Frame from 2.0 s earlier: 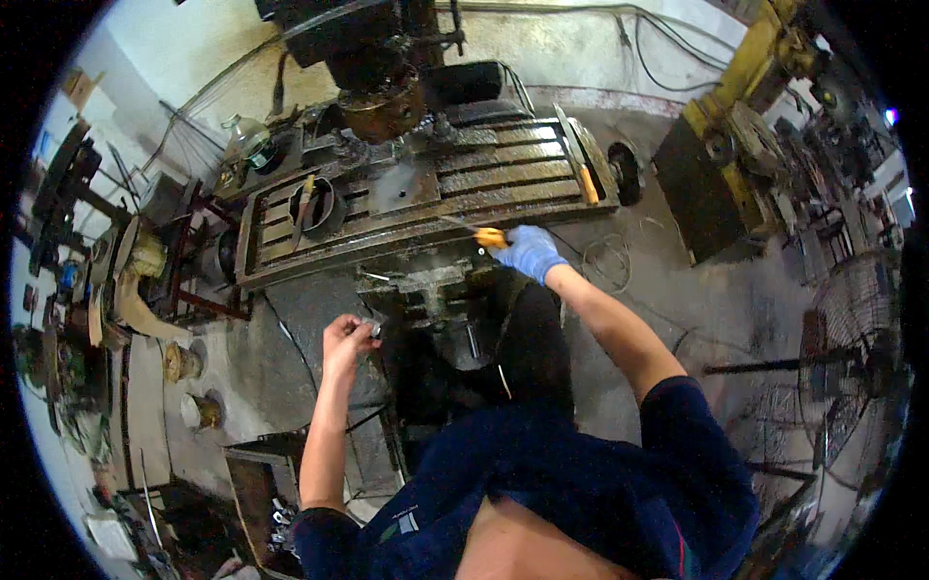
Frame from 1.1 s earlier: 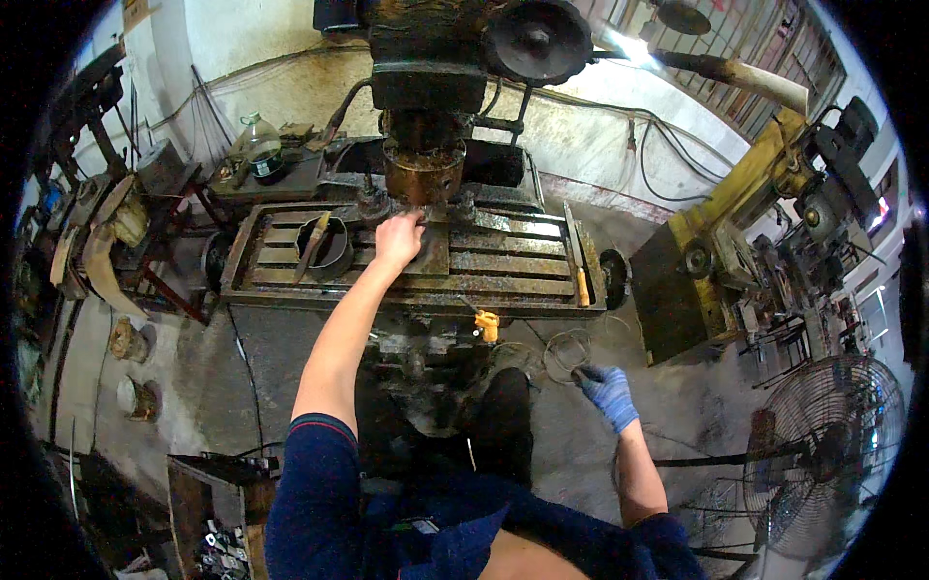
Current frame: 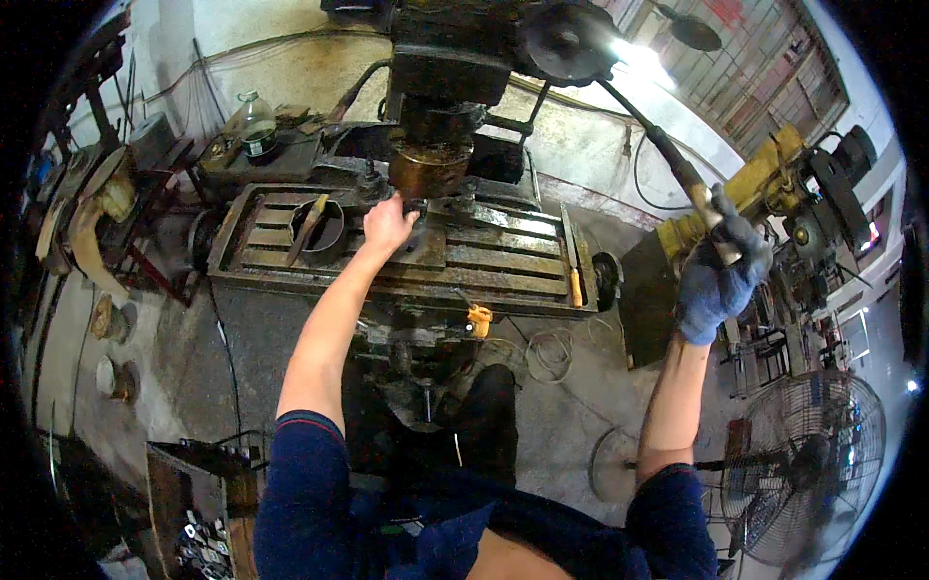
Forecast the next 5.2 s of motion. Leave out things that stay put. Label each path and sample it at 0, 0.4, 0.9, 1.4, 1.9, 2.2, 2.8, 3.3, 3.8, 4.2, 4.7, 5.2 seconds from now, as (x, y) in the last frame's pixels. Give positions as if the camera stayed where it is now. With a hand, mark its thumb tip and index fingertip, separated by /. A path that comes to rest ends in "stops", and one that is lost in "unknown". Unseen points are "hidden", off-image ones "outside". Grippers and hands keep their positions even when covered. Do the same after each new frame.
wooden-handled oil brush: (306, 229) (306, 229) (347, 227) (396, 207) (405, 219) (407, 227) (408, 231) (405, 225) (399, 216) (381, 216) (307, 218) (312, 223)
long machine feed lever: (678, 165) (663, 157) (666, 162) (663, 171) (652, 179) (646, 183) (657, 187) (676, 182) (715, 157) (726, 129) (737, 93) (737, 93)
left hand: (414, 214)/(399, 203) (306, 241)/(289, 216) (324, 240)/(325, 235) (389, 216)/(387, 209) (385, 228)/(385, 221) (385, 234)/(386, 229) (386, 241)/(390, 234) (378, 234)/(379, 228) (384, 227)/(385, 220) (366, 227)/(368, 215) (299, 243)/(294, 229) (258, 274)/(247, 260)
right hand: (749, 258)/(725, 228) (751, 265)/(717, 242) (746, 265)/(713, 239) (740, 267)/(704, 249) (722, 278)/(685, 270) (714, 282)/(672, 280) (719, 277)/(685, 265) (731, 257)/(703, 231) (780, 182)/(758, 164) (810, 116)/(793, 100) (536, 329)/(541, 321) (464, 333)/(472, 329)

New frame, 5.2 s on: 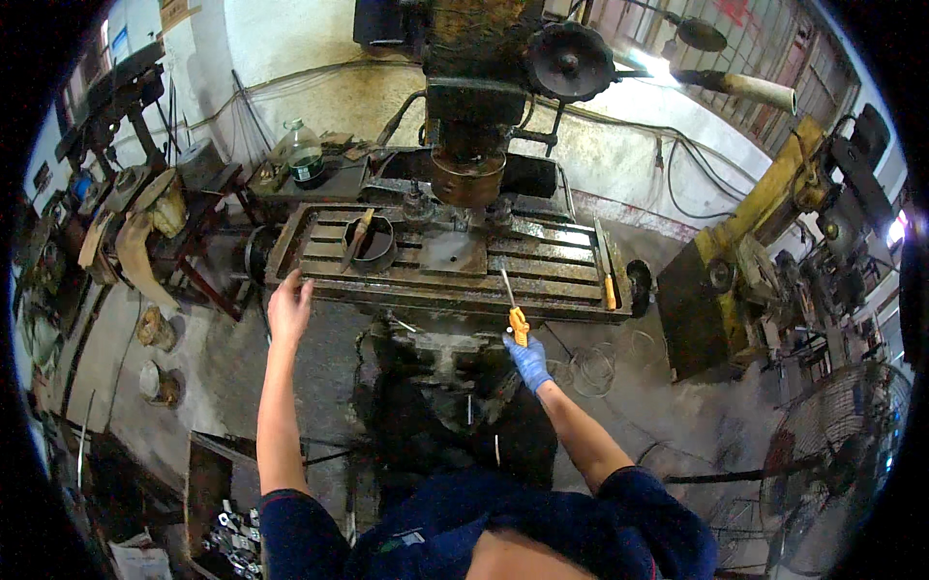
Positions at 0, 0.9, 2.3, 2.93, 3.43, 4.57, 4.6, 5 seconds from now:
yellow-handled tool with metal shaft: (515, 313) (485, 254) (432, 396) (396, 423) (462, 404) (436, 397) stops
small square metal block: hidden hidden hidden hidden hidden (191, 475) (188, 472) (261, 378)
left hand: (309, 282)/(299, 271) (298, 341)/(293, 335) (372, 360)/(378, 352) (344, 385)/(349, 384) (194, 473)/(189, 466) (188, 486)/(188, 482) (181, 483)/(181, 476) (246, 374)/(248, 378)
right hand: (503, 340)/(512, 337) (493, 282)/(508, 281) (449, 424)/(467, 410) (425, 449)/(444, 436) (484, 431)/(483, 419) (457, 425)/(462, 415) stops

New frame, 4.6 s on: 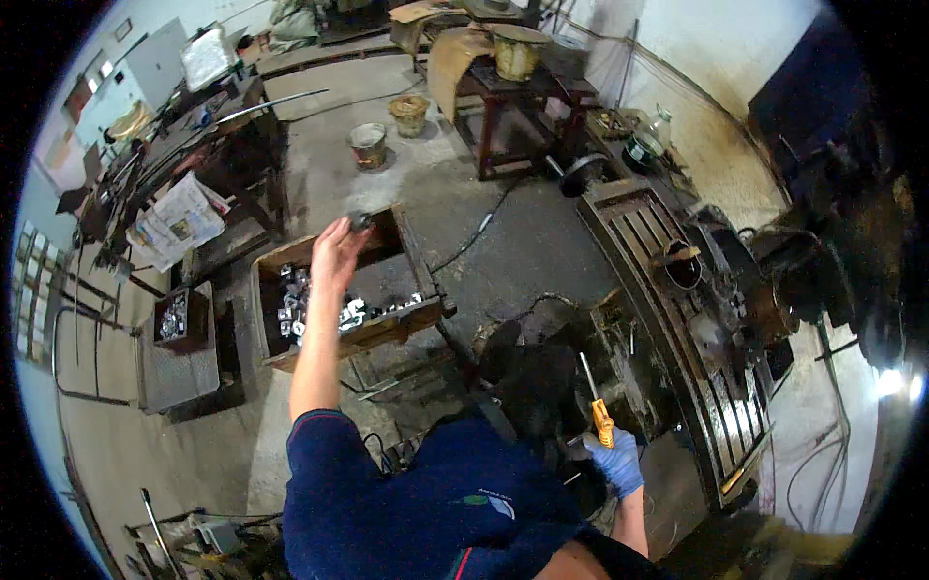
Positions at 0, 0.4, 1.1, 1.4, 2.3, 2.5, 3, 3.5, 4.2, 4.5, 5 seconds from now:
yellow-handled tool with metal shaft: (598, 407) (603, 407) (684, 401) (730, 414) (684, 425) stops
long machine feed lever: hidden hidden hidden hidden hidden hidden hidden hidden (866, 442) (856, 450) (840, 458)
small square metal block: (360, 222) (536, 253) (645, 329) (664, 340) (728, 334) (728, 332) (729, 325) (727, 323) (729, 324) stops
left hand: (344, 220)/(349, 217) (522, 235)/(518, 238) (632, 310)/(624, 314) (649, 315)/(647, 318) (714, 332)/(719, 326) (713, 330)/(718, 326) (716, 326)/(717, 310) (715, 326)/(709, 313) (716, 327)/(710, 314) (710, 323)/(711, 311) (535, 244)/(535, 233)
right hand: (585, 441)/(592, 438) (592, 442)/(605, 438) (670, 435)/(675, 436) (716, 433)/(720, 434) (658, 491)/(659, 491) (662, 506)/(661, 506) (786, 498)/(799, 488) unknown

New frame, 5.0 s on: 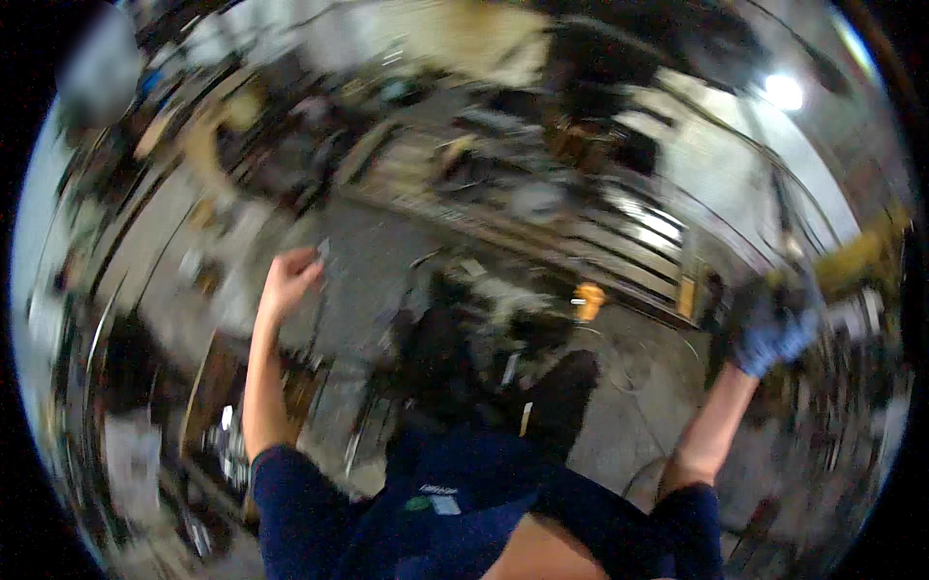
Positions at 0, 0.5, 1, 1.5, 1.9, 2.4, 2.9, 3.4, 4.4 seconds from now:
yellow-handled tool with metal shaft: (588, 296) (588, 296) (588, 296) (588, 296) (588, 296) (588, 296) (588, 296) (584, 292) (576, 224)
long machine feed lever: (785, 217) (779, 213) (793, 221) (794, 193) (810, 190) (829, 169) hidden hidden hidden
small square metal block: hidden hidden hidden hidden hidden hidden hidden (209, 327) (440, 280)
left hand: (317, 264)/(316, 253) (211, 409)/(203, 406) (225, 407)/(219, 403) (227, 389)/(225, 391) (229, 383)/(231, 387) (234, 394)/(230, 394) (236, 392)/(232, 388) (199, 332)/(205, 331) (433, 269)/(421, 270)
right hand: (802, 300)/(796, 280) (793, 281)/(797, 258) (810, 280)/(809, 262) (821, 281)/(823, 271) (869, 285)/(844, 276) (874, 246)/(872, 233) unknown

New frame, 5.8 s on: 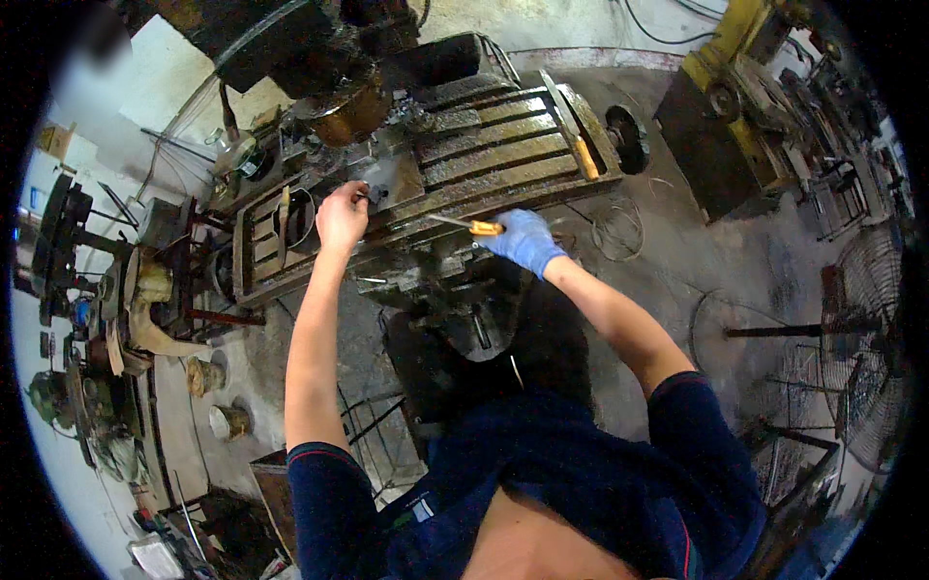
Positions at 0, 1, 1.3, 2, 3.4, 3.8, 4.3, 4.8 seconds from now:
wooden-handled oil brush: (283, 225) (283, 225) (283, 225) (283, 225) (342, 174) (367, 164) (366, 180) (364, 191)
long machine feed lever: hidden hidden hidden outside outside outside outside (577, 3)
small square metal block: (374, 193) (380, 147) (380, 147) (378, 149) (371, 155) stops
left hand: (364, 201)/(364, 189) (388, 156)/(373, 154) (388, 155)/(374, 152) (389, 154)/(373, 160) (330, 190)/(331, 185) (358, 172)/(356, 168) (353, 194)/(357, 187) (350, 210)/(353, 201)
right hand: (479, 240)/(498, 232) (605, 203)/(608, 189) unknown

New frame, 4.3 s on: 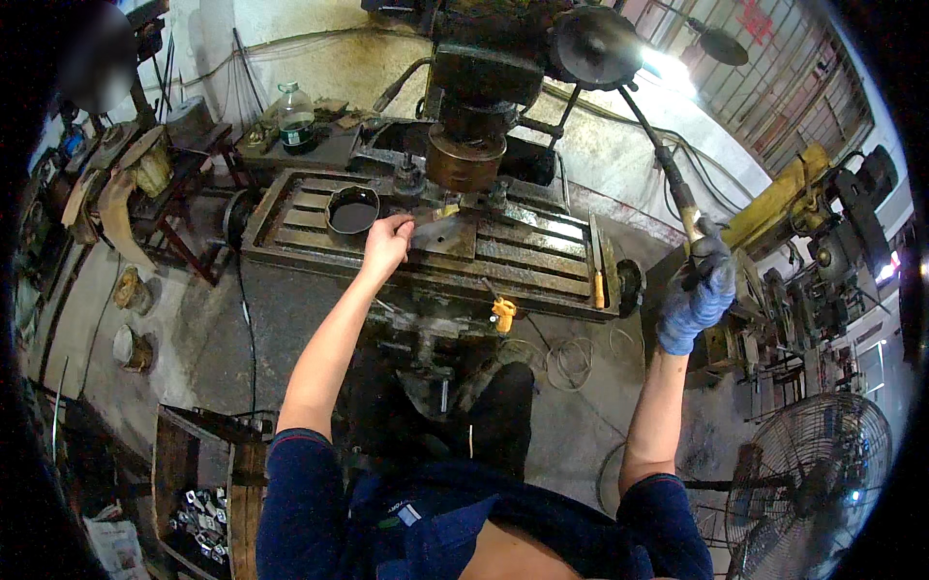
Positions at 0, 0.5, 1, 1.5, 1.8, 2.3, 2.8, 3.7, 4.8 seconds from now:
yellow-handled tool with metal shaft: (502, 307) (502, 307) (502, 307) (502, 307) (502, 307) (502, 307) (502, 307) (483, 254) (393, 399)
wooden-handled oil brush: (427, 219) (425, 226) (429, 226) (436, 214) (435, 212) (406, 205) (342, 209) stops
long machine feed lever: (674, 177) (660, 179) (668, 177) (688, 166) (708, 154) (731, 113) (737, 98) (737, 98) hidden
left hand: (411, 223)/(414, 219) (407, 235)/(409, 229) (414, 236)/(415, 228) (423, 229)/(423, 218) (425, 222)/(424, 211) (399, 218)/(398, 206) (343, 239)/(337, 215) (254, 315)/(250, 301) (294, 389)/(294, 381)
right hand: (724, 267)/(700, 252) (705, 269)/(682, 274) (714, 262)/(692, 261) (747, 244)/(725, 223) (785, 212)/(761, 193) (809, 150)/(808, 128) (525, 328)/(526, 323) (491, 293)/(513, 291) (414, 427)/(434, 413)

